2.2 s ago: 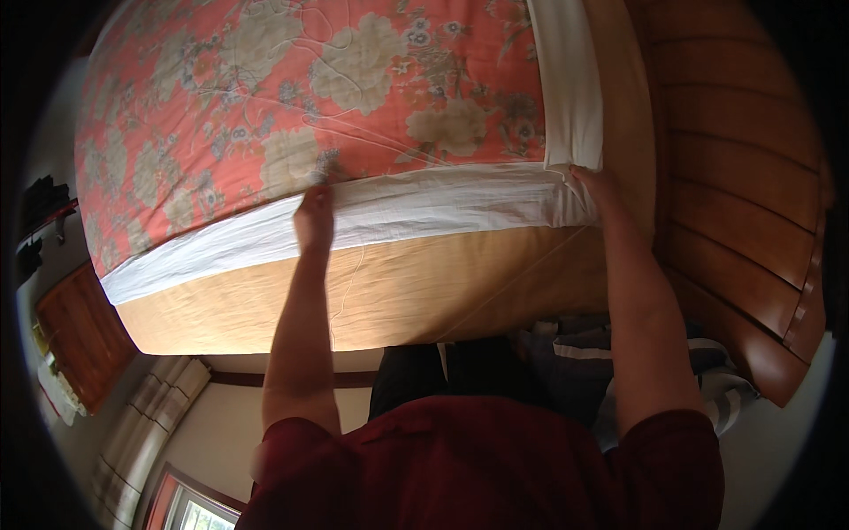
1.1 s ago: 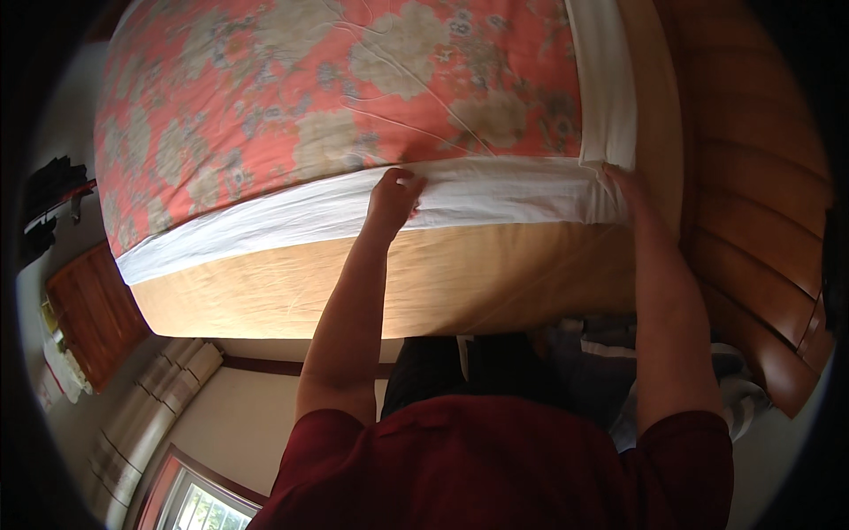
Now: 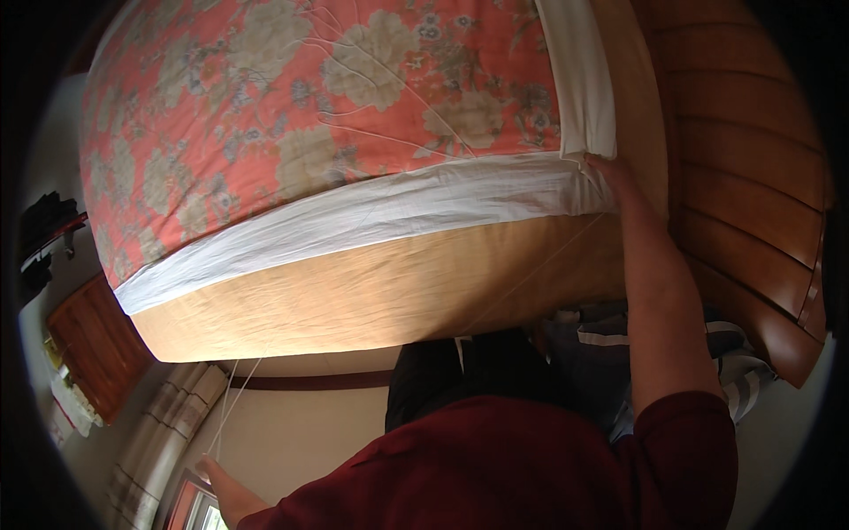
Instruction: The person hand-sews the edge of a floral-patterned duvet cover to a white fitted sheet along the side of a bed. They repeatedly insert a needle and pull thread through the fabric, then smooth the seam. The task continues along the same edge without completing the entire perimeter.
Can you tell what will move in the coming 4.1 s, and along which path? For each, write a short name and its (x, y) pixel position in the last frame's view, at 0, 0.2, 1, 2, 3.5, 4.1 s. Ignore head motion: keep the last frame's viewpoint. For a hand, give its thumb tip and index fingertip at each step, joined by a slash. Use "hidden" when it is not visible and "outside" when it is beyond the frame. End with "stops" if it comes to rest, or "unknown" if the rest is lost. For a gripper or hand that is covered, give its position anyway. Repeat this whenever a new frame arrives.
long white thread: (239, 391) (256, 375) (368, 200) (301, 278) (394, 136) (404, 144)
left hand: (203, 450)/(205, 458) (208, 383)/(204, 373) (362, 179)/(361, 174) (251, 262)/(249, 261) (389, 200)/(376, 196) (383, 204)/(377, 209)
right hand: (587, 157)/(595, 153) (592, 159)/(599, 155) (588, 161)/(594, 158) (583, 157)/(588, 153) (485, 139)/(496, 131) (500, 123)/(507, 109)

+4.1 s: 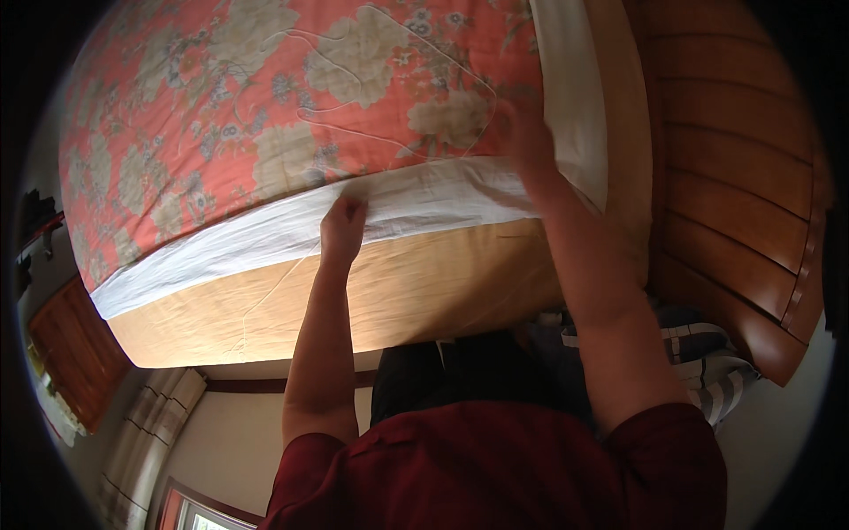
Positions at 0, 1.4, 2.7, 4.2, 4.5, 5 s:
long white thread: (385, 143) (352, 180) (300, 235) (282, 242) stops
left hand: (362, 205)/(357, 210) (165, 420)/(166, 421) (190, 304)/(192, 300) (509, 232)/(512, 185) unknown
right hand: (485, 122)/(493, 108) (517, 145)/(521, 136) (512, 146)/(515, 136) (573, 159)/(581, 145) (523, 193)/(540, 146) (574, 187)/(576, 185)

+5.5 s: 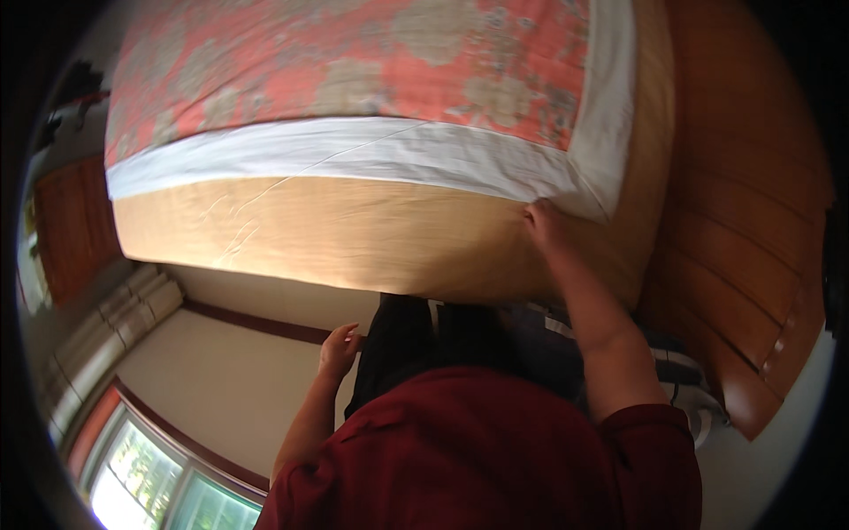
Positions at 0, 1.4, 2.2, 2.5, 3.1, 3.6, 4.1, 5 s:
long white thread: (295, 175) (307, 291) (433, 252) (458, 260) (427, 240) (409, 237) (397, 232) (354, 256)
sewing needle: (525, 216) (315, 327) (654, 218) (455, 266) (596, 248) (476, 228) (418, 119) (374, 125)
pink floral quilt with white border: (385, 56) (385, 56) (385, 56) (385, 56) (385, 56) (385, 56) (373, 64) (366, 69)
left hand: (356, 336)/(355, 326) (281, 365)/(280, 360) (248, 312)/(251, 304) (413, 303)/(417, 296) (301, 237)/(299, 227) (344, 209)/(346, 210) (314, 173)/(337, 160) (332, 162)/(359, 143)
right hand: (524, 214)/(528, 213) (300, 370)/(299, 362) (654, 227)/(660, 229) (436, 316)/(428, 296) (592, 262)/(596, 248) (474, 242)/(474, 239) (418, 128)/(424, 120) (373, 124)/(388, 120)

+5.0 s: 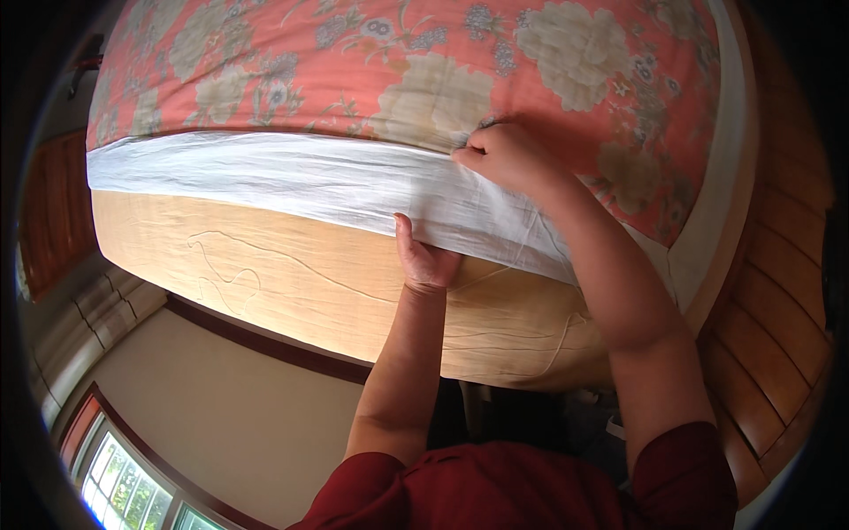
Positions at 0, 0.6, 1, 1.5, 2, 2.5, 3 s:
long white thread: (378, 299) (400, 302) (406, 299) (419, 296) (426, 290) (435, 287) (441, 283)
sewing needle: (448, 155) (477, 167) (476, 163) (569, 149) (555, 194) (550, 191) (548, 199)
left hand: (396, 212)/(429, 181) (437, 184)/(452, 177) (451, 174)/(464, 164) (464, 167)/(473, 156) (457, 167)/(470, 155) (482, 172)/(487, 161) unknown
right hand: (460, 161)/(478, 159) (506, 186)/(491, 173) (504, 185)/(493, 170) (578, 172)/(571, 172) (575, 203)/(567, 203) (570, 200)/(565, 198) (580, 215)/(568, 203)

